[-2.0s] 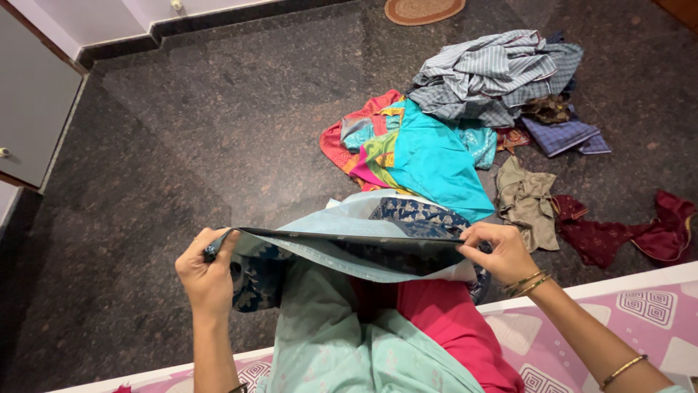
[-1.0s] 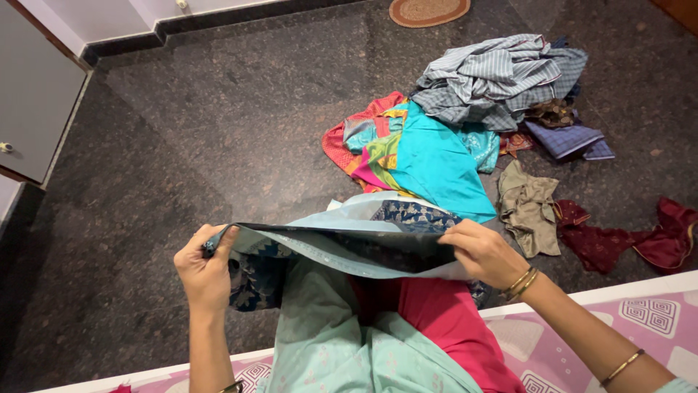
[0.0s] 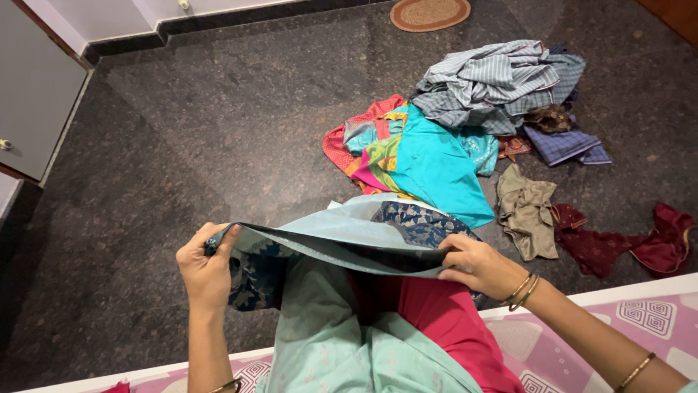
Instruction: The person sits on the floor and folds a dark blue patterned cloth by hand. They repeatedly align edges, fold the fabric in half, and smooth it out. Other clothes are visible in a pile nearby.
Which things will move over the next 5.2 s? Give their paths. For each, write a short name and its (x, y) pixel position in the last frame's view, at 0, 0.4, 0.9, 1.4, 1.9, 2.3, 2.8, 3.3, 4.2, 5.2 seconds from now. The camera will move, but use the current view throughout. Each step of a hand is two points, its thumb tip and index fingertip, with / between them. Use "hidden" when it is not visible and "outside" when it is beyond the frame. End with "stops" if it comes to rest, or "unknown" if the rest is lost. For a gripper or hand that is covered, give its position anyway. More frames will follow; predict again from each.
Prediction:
dark blue patterned sari with light blue border: (354, 247) (351, 243) (351, 244) (353, 245) (352, 248) (374, 239) (363, 234) (368, 244) (361, 237) (356, 232)
left hand: (240, 226)/(238, 228) (240, 229)/(238, 229) (239, 230)/(236, 231) (244, 233)/(240, 231) (239, 228)/(235, 227) (248, 220)/(244, 220) (264, 230)/(261, 226) (275, 236)/(270, 229) (278, 238)/(275, 227) (249, 227)/(244, 224)
right hand: (446, 275)/(448, 268) (459, 272)/(466, 266) (430, 276)/(440, 252) (417, 270)/(425, 249) (462, 230)/(463, 227) (525, 245)/(523, 239) (432, 290)/(413, 268) (518, 310)/(509, 313) (382, 196)/(374, 182) (447, 215)/(441, 206)

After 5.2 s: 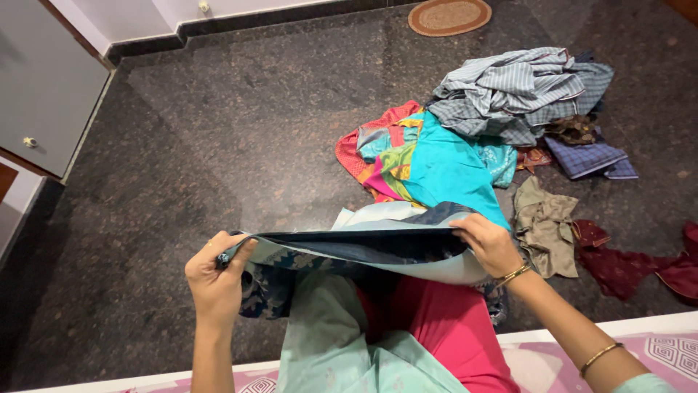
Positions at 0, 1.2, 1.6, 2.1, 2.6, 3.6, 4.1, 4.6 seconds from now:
dark blue patterned sari with light blue border: (365, 249) (364, 258) (363, 264) (365, 264) (365, 262) (366, 259) (366, 253) (339, 221)
left hand: (256, 243)/(251, 240) (248, 258)/(245, 256) (249, 260)/(245, 258) (249, 263)/(247, 259) (251, 265)/(249, 262) (249, 264)/(246, 261) (251, 223)/(249, 226) (164, 92)/(156, 87)
right hand: (461, 233)/(456, 223) (451, 262)/(451, 256) (465, 307)/(458, 281) (479, 276)/(479, 268) (480, 271)/(478, 251) (480, 272)/(485, 267) (474, 221)/(476, 203) (475, 158)/(474, 161)

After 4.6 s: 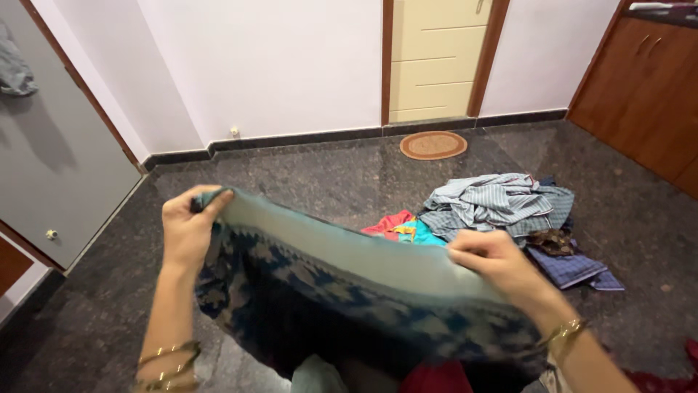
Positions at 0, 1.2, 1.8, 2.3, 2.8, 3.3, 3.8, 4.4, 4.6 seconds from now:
dark blue patterned sari with light blue border: (349, 300) (349, 275) (360, 337) (373, 332) (368, 322) (346, 299) (355, 280) (379, 324) (358, 323)
left hand: (229, 197)/(224, 193) (266, 175)/(273, 181) (359, 356)/(376, 335) (359, 368)/(380, 347) (352, 354)/(373, 333) (249, 273)/(248, 269) (195, 257)/(195, 248) (279, 264)/(279, 263) (285, 271)/(286, 268)
right hand: (456, 253)/(457, 256) (445, 252)/(437, 239) (440, 362)/(434, 352) (412, 369)/(402, 353) (394, 346)/(386, 324) (453, 300)/(458, 300) (583, 242)/(580, 241) outside outside/(521, 375)

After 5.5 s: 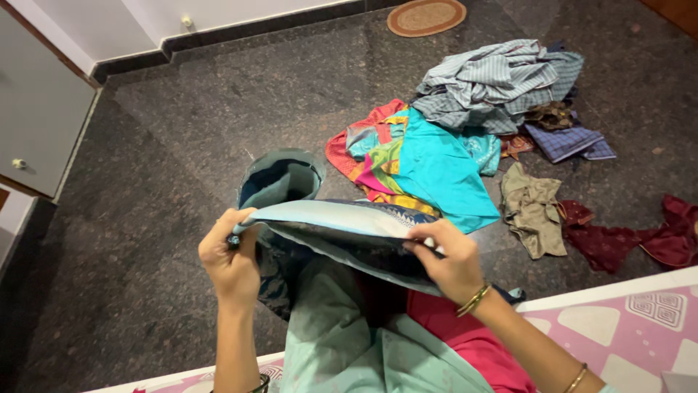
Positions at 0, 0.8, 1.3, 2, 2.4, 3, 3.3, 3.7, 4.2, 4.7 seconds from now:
dark blue patterned sari with light blue border: (333, 238) (327, 240) (329, 241) (340, 246) (354, 245) (352, 239) (354, 244) (354, 245) (344, 242) (341, 239)
left hand: (258, 220)/(258, 215) (257, 222)/(256, 218) (255, 221)/(254, 215) (258, 224)/(256, 217) (261, 226)/(260, 218) (264, 229)/(261, 219) (259, 229)/(258, 222) (256, 225)/(255, 218) (249, 213)/(249, 206) (250, 207)/(251, 203)
right hand: (407, 244)/(411, 231) (409, 258)/(420, 243) (432, 244)/(423, 238) (433, 236)/(434, 234) (440, 201)/(446, 196) (419, 220)/(411, 202) (430, 218)/(432, 211) (441, 214)/(445, 211) (448, 234)/(443, 226) (418, 283)/(422, 274)

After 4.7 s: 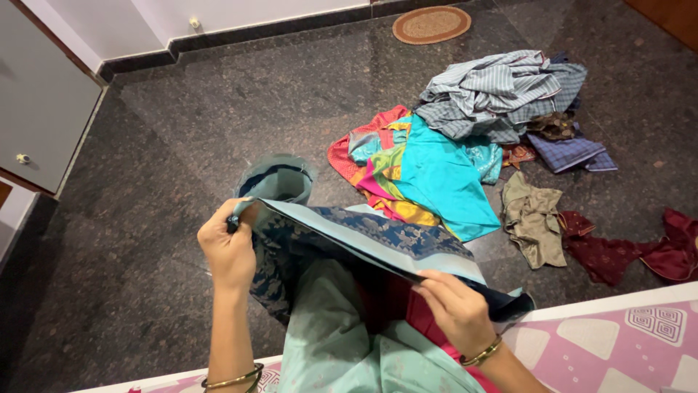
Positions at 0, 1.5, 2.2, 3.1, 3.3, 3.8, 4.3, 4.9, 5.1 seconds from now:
dark blue patterned sari with light blue border: (344, 242) (367, 211) (350, 179) (367, 233) (373, 237) (375, 235) (380, 240) stops
left hand: (253, 207)/(254, 203) (366, 199)/(366, 194) (245, 119)/(248, 116) (325, 234)/(329, 230) (322, 236)/(329, 231) (317, 230)/(321, 224) (313, 231)/(319, 225) stops
right hand: (419, 289)/(424, 280) (381, 195)/(375, 186) (519, 114)/(530, 87) (435, 271)/(435, 251) (459, 256)/(460, 249) (441, 284)/(446, 259) (461, 256)/(465, 251) (475, 246)/(475, 240) (465, 261)/(460, 252)

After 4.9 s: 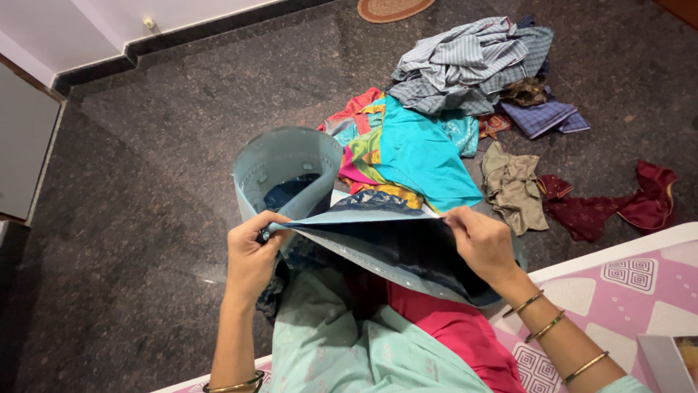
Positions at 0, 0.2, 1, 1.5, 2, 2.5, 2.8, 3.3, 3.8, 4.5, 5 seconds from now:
dark blue patterned sari with light blue border: (354, 229) (355, 230) (349, 230) (351, 232) (347, 230) (341, 227) (337, 221) (328, 212) (314, 228) (344, 219) (348, 222)
left hand: (284, 231)/(289, 225) (280, 230)/(287, 221) (265, 234)/(271, 225) (267, 234)/(272, 225) (259, 213)/(264, 205) (261, 214)/(266, 207) (264, 218)/(270, 210) (209, 184)/(209, 177) (334, 220)/(331, 209) (305, 219)/(308, 210) (314, 227)/(316, 219)
right hand: (451, 224)/(450, 218) (443, 240)/(437, 232) (425, 251)/(427, 246) (434, 235)/(440, 230) (425, 275)/(418, 267) (426, 256)/(430, 253) (437, 213)/(440, 207) (403, 167)/(403, 164) (336, 209)/(335, 206) (459, 230)/(454, 220) (456, 241)/(453, 224)

